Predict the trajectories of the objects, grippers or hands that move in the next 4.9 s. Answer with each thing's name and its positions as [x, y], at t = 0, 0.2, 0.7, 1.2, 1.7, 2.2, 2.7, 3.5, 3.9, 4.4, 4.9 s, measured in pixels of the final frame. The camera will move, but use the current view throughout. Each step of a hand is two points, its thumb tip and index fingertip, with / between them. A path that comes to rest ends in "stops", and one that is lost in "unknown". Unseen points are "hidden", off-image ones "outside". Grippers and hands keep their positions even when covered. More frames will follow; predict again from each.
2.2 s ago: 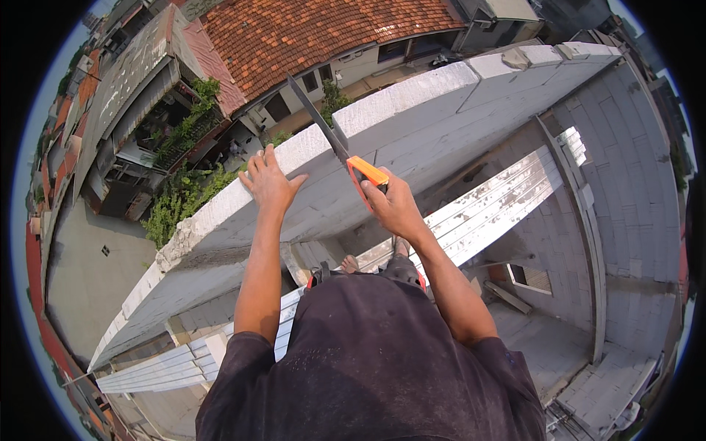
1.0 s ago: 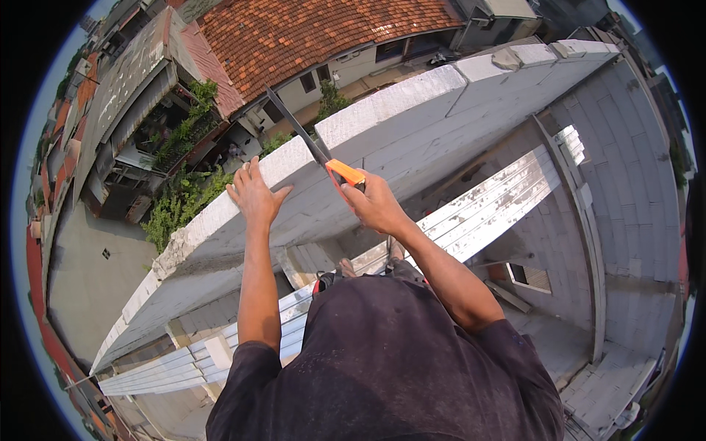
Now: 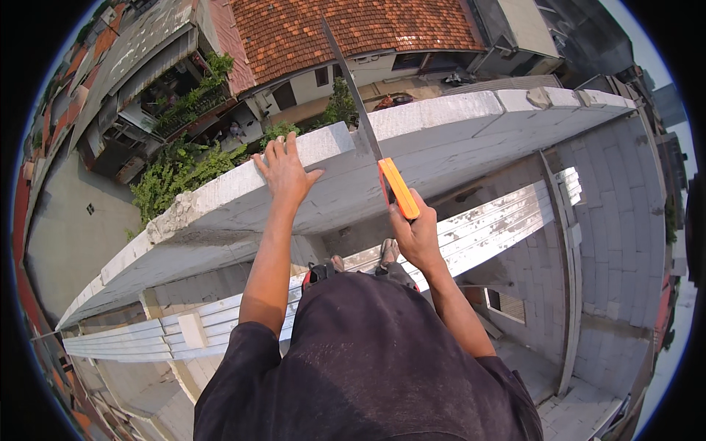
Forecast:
hand saw with orange handle: [370, 135] [370, 157] [466, 139] [419, 110] [288, 76] [275, 95] [277, 89] [267, 100] [265, 125] [261, 114] [158, 178]
left hand: [318, 173]/[290, 134] [324, 171]/[292, 134] [358, 163]/[356, 140] [369, 270]/[349, 260] [320, 300]/[329, 300] [326, 339]/[331, 338] [344, 316]/[348, 318] [368, 311]/[371, 304] [372, 309]/[373, 301] [373, 315]/[374, 309] [346, 339]/[346, 333]
right hand: [390, 205]/[395, 205] [401, 206]/[403, 218] [493, 224]/[489, 229] [472, 171]/[473, 179] [308, 133]/[319, 118] [293, 150]/[303, 123] [289, 137]/[296, 114] [287, 152]/[296, 131] [292, 147]/[300, 128] [295, 146]/[299, 126] [182, 204]/[185, 188]

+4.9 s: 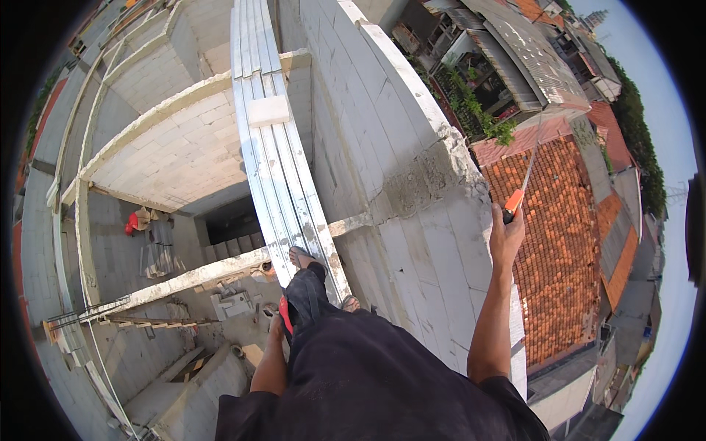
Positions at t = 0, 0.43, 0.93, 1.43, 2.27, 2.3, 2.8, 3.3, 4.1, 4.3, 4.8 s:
hand saw with orange handle: [524, 185] [507, 148] [500, 147] [501, 147] [391, 74] [392, 72] [391, 56] [384, 64] [393, 62] [369, 69] [361, 71]
left hand: [285, 311]/[290, 310] [260, 300]/[262, 299] [247, 259]/[248, 258] [256, 124]/[254, 123] [412, 81]/[409, 79] [412, 81]/[410, 79] [418, 85]/[413, 81] stops
right hand: [497, 205]/[505, 207] [472, 149]/[485, 157] [467, 163]/[480, 168] [468, 166]/[479, 168] [343, 77]/[356, 94] [344, 75]/[359, 91] [352, 63]/[371, 74] [342, 68]/[357, 79] [352, 66]/[353, 74] [326, 69]/[327, 78] [317, 72]/[316, 79]

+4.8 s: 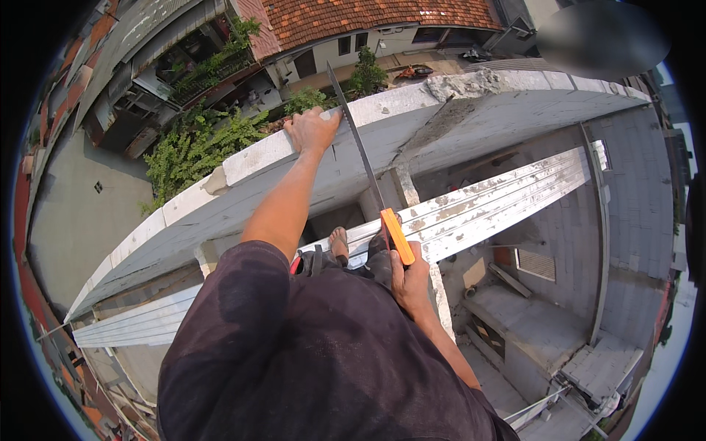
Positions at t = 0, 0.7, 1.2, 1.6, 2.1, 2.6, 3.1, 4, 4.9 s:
hand saw with orange handle: [374, 185] [360, 145] [360, 145] [365, 154] [367, 153] [357, 146] [375, 165] [394, 197] [406, 229]
left hand: [338, 113]/[319, 112] [330, 108]/[319, 114] [327, 107]/[317, 112] [330, 109]/[319, 113] [331, 108]/[320, 114] [327, 108]/[316, 113] [324, 100]/[310, 100] [328, 120]/[318, 92] [335, 89]/[317, 80]
right hand: [392, 243]/[397, 241] [375, 207]/[385, 204] [375, 207]/[384, 205] [382, 211]/[392, 209] [385, 207]/[394, 208] [381, 199]/[389, 201] [366, 217]/[385, 206] [383, 245]/[398, 238] [395, 246]/[404, 241]

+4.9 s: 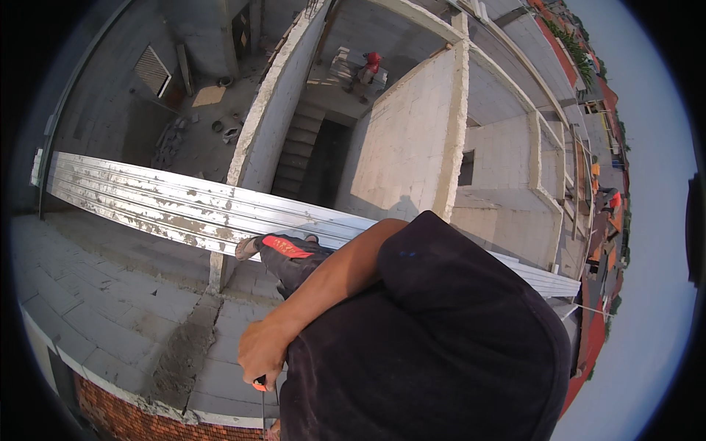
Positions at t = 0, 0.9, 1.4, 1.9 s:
left hand: [257, 418]/[266, 424] [275, 423]/[286, 415] [273, 424]/[284, 416] [269, 421]/[279, 413]
right hand: [275, 391]/[263, 376] [266, 381]/[257, 375] [259, 383]/[253, 378] [251, 391]/[248, 379]

